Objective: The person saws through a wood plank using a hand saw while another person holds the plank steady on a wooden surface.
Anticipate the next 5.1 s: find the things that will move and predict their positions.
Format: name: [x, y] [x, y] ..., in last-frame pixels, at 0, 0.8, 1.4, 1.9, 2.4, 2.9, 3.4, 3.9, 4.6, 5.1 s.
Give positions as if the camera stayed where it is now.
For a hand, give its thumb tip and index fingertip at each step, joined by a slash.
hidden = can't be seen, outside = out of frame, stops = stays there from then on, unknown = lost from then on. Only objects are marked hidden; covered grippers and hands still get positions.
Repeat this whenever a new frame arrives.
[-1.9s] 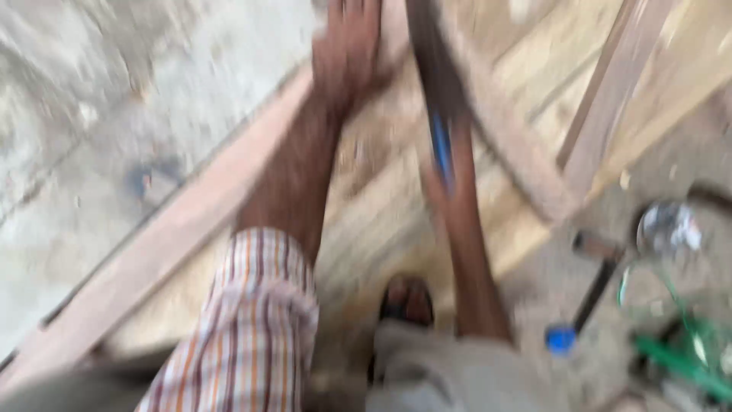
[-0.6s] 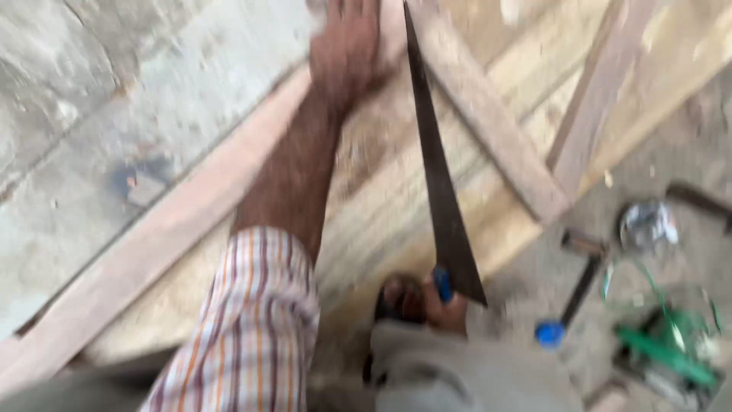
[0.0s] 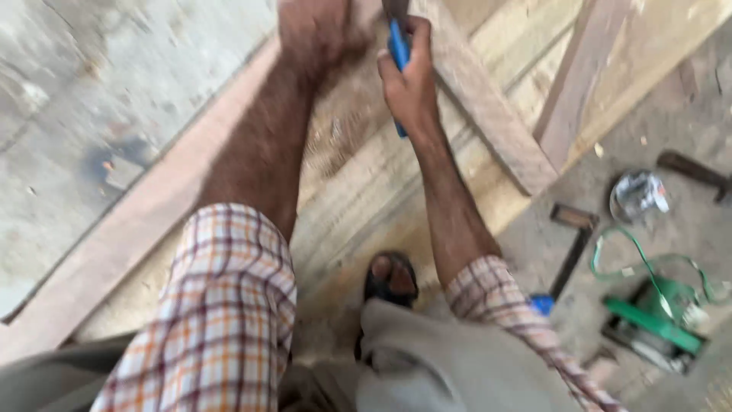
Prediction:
hand saw with blue handle: [395, 9] [459, 178] [465, 184] [446, 160] [412, 33] [435, 134] [469, 184] [462, 181] [474, 199] [425, 165]
long pinkish wood plank: [160, 195] [164, 202] [174, 196] [171, 189] [168, 186] [192, 186] [203, 184] [197, 193] [194, 197] [189, 202]
left hand: [380, 65]/outside [376, 52]/outside [375, 50]/outside [379, 41]/outside [383, 42]/outside [377, 48]/outside [387, 51]/outside [396, 47]/outside [384, 47]/outside [399, 61]/outside
right hand: [389, 83]/[422, 44] [445, 249]/[457, 215] [444, 254]/[458, 218] [440, 233]/[458, 201] [414, 164]/[434, 129] [430, 217]/[443, 197] [460, 267]/[472, 248] [464, 261]/[479, 231] [458, 257]/[469, 231] [427, 257]/[439, 239]

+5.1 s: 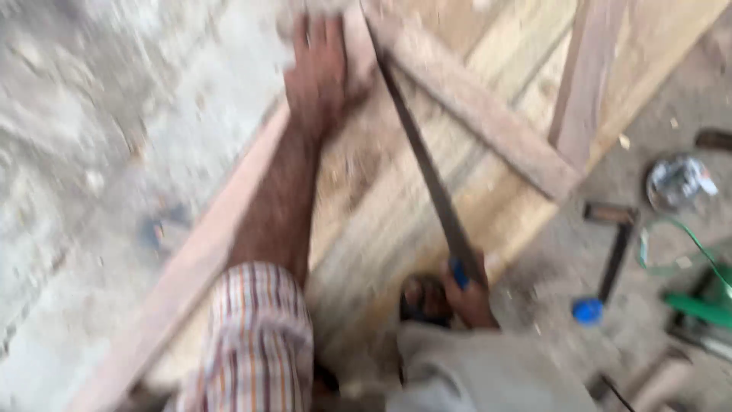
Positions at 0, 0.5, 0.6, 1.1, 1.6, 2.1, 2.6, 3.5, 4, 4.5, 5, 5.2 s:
hand saw with blue handle: [426, 172] [385, 46] [391, 40] [389, 27] [404, 86] [436, 151] [441, 179] [429, 145] [468, 217] [427, 178] [396, 50] [445, 148]
long pinkish wood plank: [206, 243] [213, 248] [188, 225] [205, 246] [208, 242] [204, 229] [214, 232] [209, 231] [227, 248] [210, 238] [216, 239] [225, 236]
left hand: [380, 79]/[332, 1] [370, 80]/[337, 15] [371, 68]/outside [373, 72]/[339, 5] [369, 73]/[335, 13] [368, 72]/outside [378, 72]/outside [371, 83]/[335, 15] [382, 91]/[343, 29] [380, 75]/[344, 7] [384, 81]/[346, 12] [386, 76]/outside
right hand: [440, 262]/[449, 242] [396, 127]/[413, 99] [407, 158]/[426, 118] [401, 125]/[423, 86] [414, 166]/[431, 142] [449, 234]/[459, 216] [454, 265]/[462, 246] [442, 226]/[456, 202] [483, 303]/[494, 269] [443, 263]/[455, 247] [406, 135]/[425, 107] [451, 223]/[468, 187]

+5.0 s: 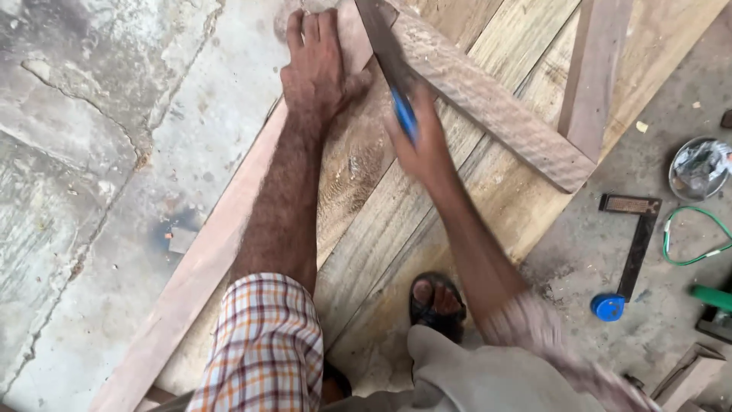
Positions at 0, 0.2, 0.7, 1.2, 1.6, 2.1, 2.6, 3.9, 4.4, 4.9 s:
hand saw with blue handle: [380, 40] [434, 138] [377, 33] [385, 37] [431, 161] [407, 77] [375, 22] [393, 17] [389, 30] [403, 73]
long pinkish wood plank: [215, 240] [223, 237] [200, 235] [225, 243] [219, 241] [215, 229] [216, 239] [205, 217] [226, 236] [214, 218]
left hand: [372, 73]/[327, 5] [373, 68]/outside [372, 56]/outside [371, 73]/[331, 2] [375, 71]/[335, 2] [379, 62]/outside [365, 61]/[327, 16] [382, 44]/outside [385, 62]/outside [386, 68]/outside
right hand: [395, 126]/[414, 97] [443, 213]/[460, 176] [398, 136]/[419, 94] [399, 124]/[416, 88] [453, 251]/[465, 230] [429, 178]/[441, 138] [389, 113]/[407, 76] [414, 146]/[435, 104] [405, 124]/[417, 98] [422, 174]/[437, 150]

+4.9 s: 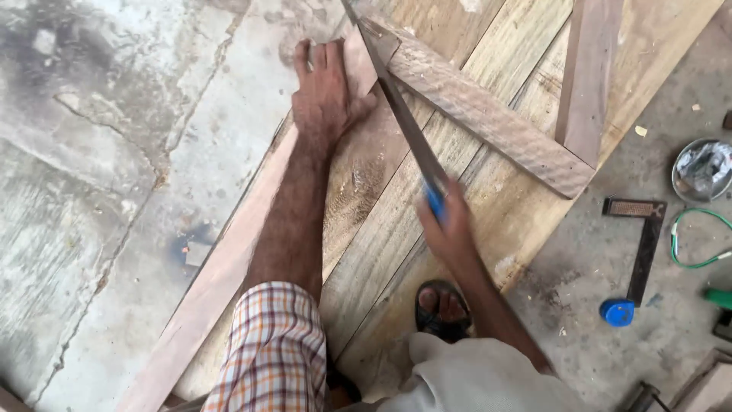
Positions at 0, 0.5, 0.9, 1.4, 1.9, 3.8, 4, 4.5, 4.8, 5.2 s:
hand saw with blue handle: [401, 114] [436, 186] [429, 183] [394, 100] [382, 71] [501, 232] [505, 226] [505, 211] [501, 201] [509, 208]
long pinkish wood plank: [226, 250] [231, 256] [228, 257] [243, 245] [247, 245] [305, 152] [305, 152] [246, 234] [204, 201] [8, 258]
right hand: [421, 207]/[435, 184] [449, 264]/[462, 245] [450, 263]/[462, 234] [412, 183]/[421, 169] [402, 154]/[414, 131] [495, 310]/[518, 283] [496, 302]/[524, 274] [498, 295]/[526, 265] [501, 291]/[522, 264] [344, 377]/[332, 294]

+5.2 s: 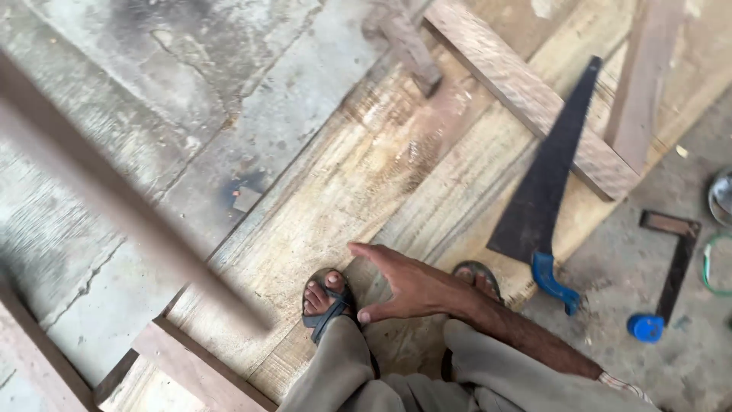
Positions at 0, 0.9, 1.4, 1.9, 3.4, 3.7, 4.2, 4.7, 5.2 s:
hand saw with blue handle: [546, 192] [546, 192] [546, 192] [546, 192] [525, 178] [565, 183] [477, 93] [440, 88] [434, 68]
long pinkish wood plank: [80, 160] [264, 180] [297, 192] [313, 171] [348, 141] [337, 152] [299, 182] [288, 193] [300, 182]
short wooden block: [409, 50] [409, 50] [409, 50] [415, 70] [406, 89] stops
left hand: [76, 196]/[31, 157] [175, 227]/[194, 213] [243, 267]/[251, 264] [289, 248]/[248, 204] [318, 117]/[311, 110] [420, 91]/[399, 19] [411, 70]/[391, 6] [404, 70]/[388, 0] [414, 72]/[391, 4]
right hand: [363, 313]/[356, 244] [489, 75]/[478, 87] [459, 21]/[457, 20] [413, 93]/[428, 71] [524, 273]/[549, 233] [550, 270]/[576, 245] [487, 199]/[499, 179] [465, 171]/[473, 148] [454, 142]/[469, 118]

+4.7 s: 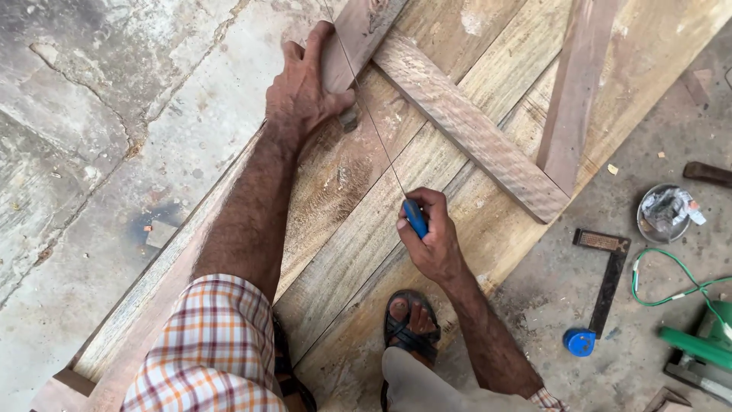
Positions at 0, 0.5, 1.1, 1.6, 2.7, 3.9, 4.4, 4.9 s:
hand saw with blue handle: [377, 132] [373, 108] [376, 100] [398, 142] [401, 157] [394, 127] [374, 79] [412, 156]
long pinkish wood plank: [212, 235] [225, 225] [215, 231] [212, 229] [212, 223] [214, 230] [212, 241] [206, 220]
left hand: [344, 101]/[324, 26] [354, 106]/[326, 33] [347, 101]/[323, 24] [351, 95]/[318, 26] [356, 101]/[325, 21] [367, 102]/[327, 26] [367, 103]/[335, 38] [350, 94]/[327, 18]
right hand: [402, 219]/[411, 195] [392, 186]/[409, 161] [390, 178]/[404, 164] [418, 233]/[430, 212] [422, 249]/[436, 233] [410, 215]/[425, 185] [396, 170]/[408, 140] [438, 257]/[453, 233]

